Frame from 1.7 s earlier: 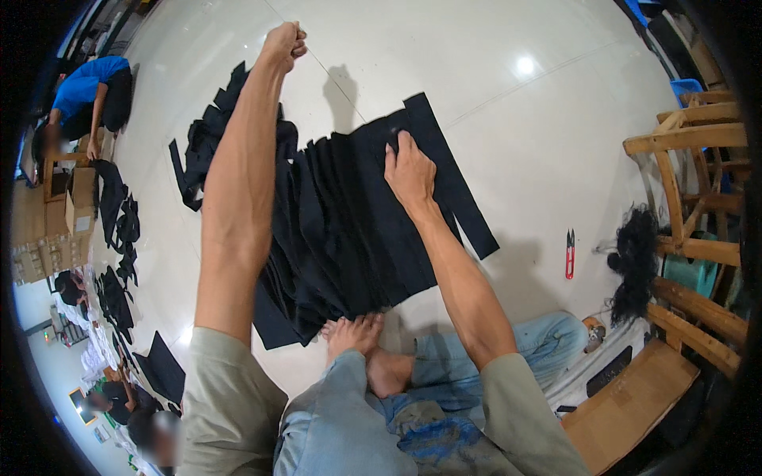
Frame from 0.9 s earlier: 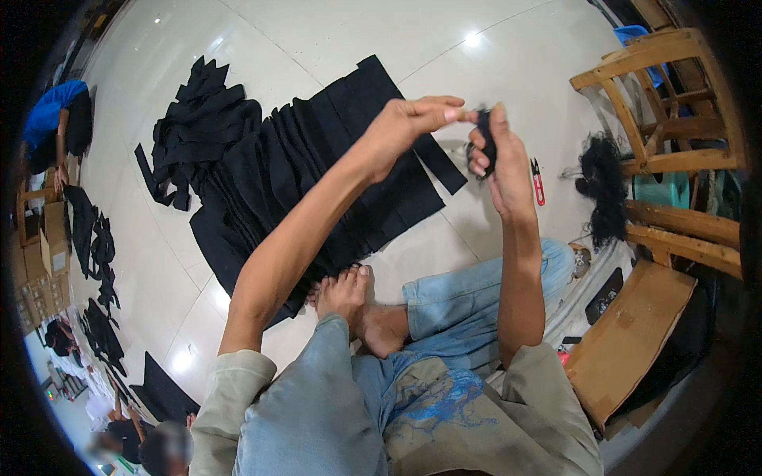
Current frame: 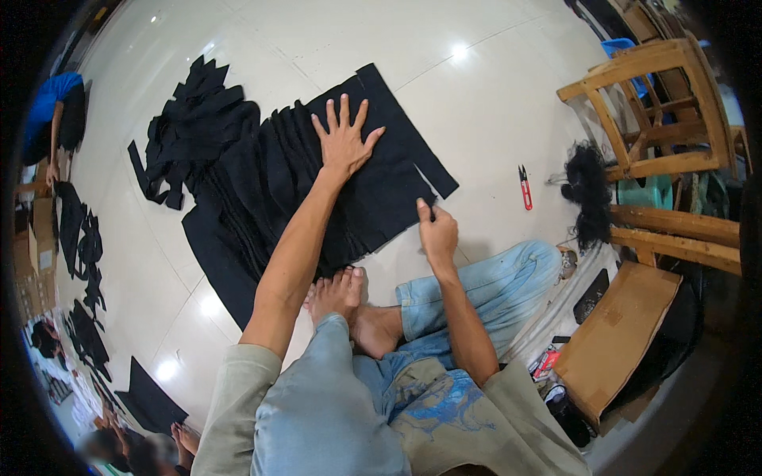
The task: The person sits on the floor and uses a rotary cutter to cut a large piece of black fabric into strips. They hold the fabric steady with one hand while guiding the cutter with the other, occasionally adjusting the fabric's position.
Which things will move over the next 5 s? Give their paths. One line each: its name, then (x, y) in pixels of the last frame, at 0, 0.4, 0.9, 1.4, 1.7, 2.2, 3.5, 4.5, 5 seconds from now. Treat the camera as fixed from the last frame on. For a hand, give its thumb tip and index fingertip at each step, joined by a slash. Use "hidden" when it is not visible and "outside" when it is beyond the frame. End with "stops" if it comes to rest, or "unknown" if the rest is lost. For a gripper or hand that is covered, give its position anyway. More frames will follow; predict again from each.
small wad of black thread: (431, 215) (439, 254) (446, 173) (352, 79) (363, 77) (368, 80) (362, 78) (367, 70) (361, 73)
left hand: (381, 129)/(365, 100) (380, 126)/(359, 97) (343, 107)/(327, 82) (333, 85)/(330, 87) (333, 84)/(329, 85) (334, 89)/(330, 90) (341, 85)/(338, 89) (330, 79)/(332, 89) (332, 80)/(327, 89)
right hand: (421, 201)/(428, 218) (441, 227)/(438, 244) (430, 164)/(435, 170) (345, 90)/(354, 76) (343, 86)/(354, 81) (353, 85)/(363, 85) (348, 81)/(357, 80) (353, 68)/(354, 75) (348, 72)/(349, 80)

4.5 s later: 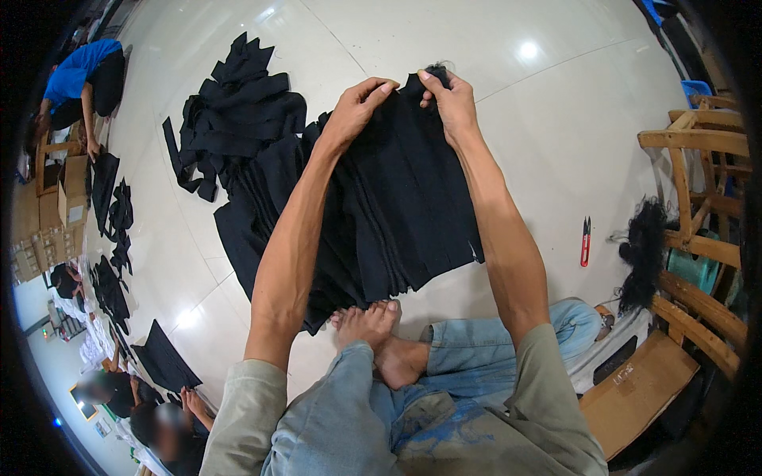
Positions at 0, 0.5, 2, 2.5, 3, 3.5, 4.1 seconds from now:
small wad of black thread: (438, 76) (430, 78) (417, 131) (415, 129) (425, 80) (412, 134) (402, 78)
left hand: (393, 83)/(394, 92) (395, 82)/(388, 90) (392, 94)/(384, 97) (396, 86)/(390, 88) (393, 78)/(383, 86) (362, 66)/(360, 75) (396, 60)/(392, 68)
right hand: (421, 72)/(421, 79) (414, 75)/(415, 84) (409, 136)/(419, 131) (408, 132)/(419, 128) (408, 83)/(427, 80) (402, 129)/(418, 133) (393, 81)/(401, 78)

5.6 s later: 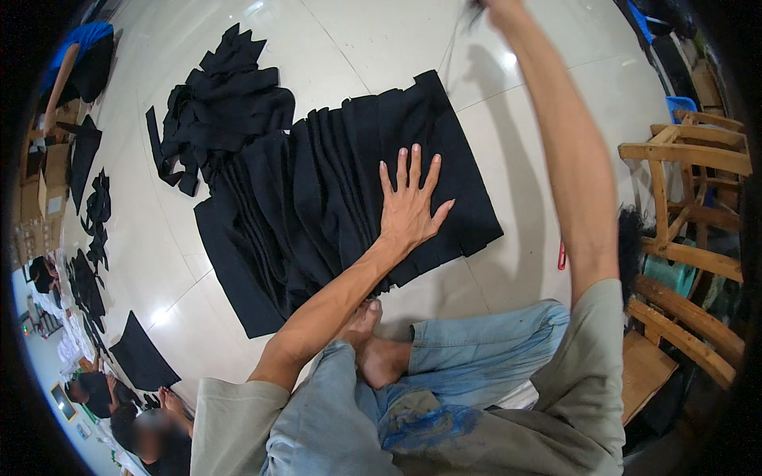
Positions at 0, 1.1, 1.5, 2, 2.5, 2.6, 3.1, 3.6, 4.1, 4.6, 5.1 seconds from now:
large pleated black fabric: (345, 200) (338, 218) stops
small wad of black thread: (475, 10) (635, 257) (640, 267) (635, 236) hidden hidden hidden hidden hidden hidden hidden
red thread snips: (562, 253) (562, 253) (562, 253) (562, 253) (562, 253) (562, 253) (562, 253) (562, 253) (562, 253) (546, 246) (545, 249)
left hand: (450, 201)/(432, 156) (422, 201)/(433, 182) (387, 330)/(408, 317) (371, 315)/(390, 303) (364, 309)/(383, 298) (362, 309)/(381, 299) (363, 316)/(383, 302) (416, 279)/(432, 252) (425, 270)/(437, 244) (422, 263)/(433, 236) (452, 256)/(455, 234)
right hand: outside (636, 257)/(644, 249) (640, 256)/(640, 262) (641, 244)/(647, 239) (634, 254)/(643, 265) (631, 256)/(640, 263) (654, 268)/(662, 264) (479, 240)/(477, 219) (496, 223)/(493, 209) (544, 240)/(555, 233) (536, 244)/(551, 236)

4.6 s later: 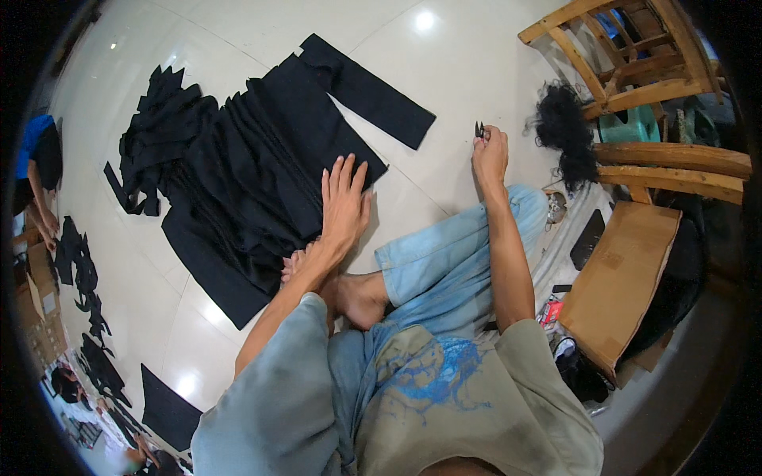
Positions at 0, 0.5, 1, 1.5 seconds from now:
red thread snips: (481, 140) (479, 142) (431, 183) (426, 173)
left hand: (365, 194)/(363, 164) (391, 178)/(385, 157) (378, 154)/(373, 158) (389, 175)/(380, 162)
right hand: (480, 139)/(488, 129) (472, 143)/(483, 131) (433, 158)/(421, 164) (420, 166)/(408, 174)

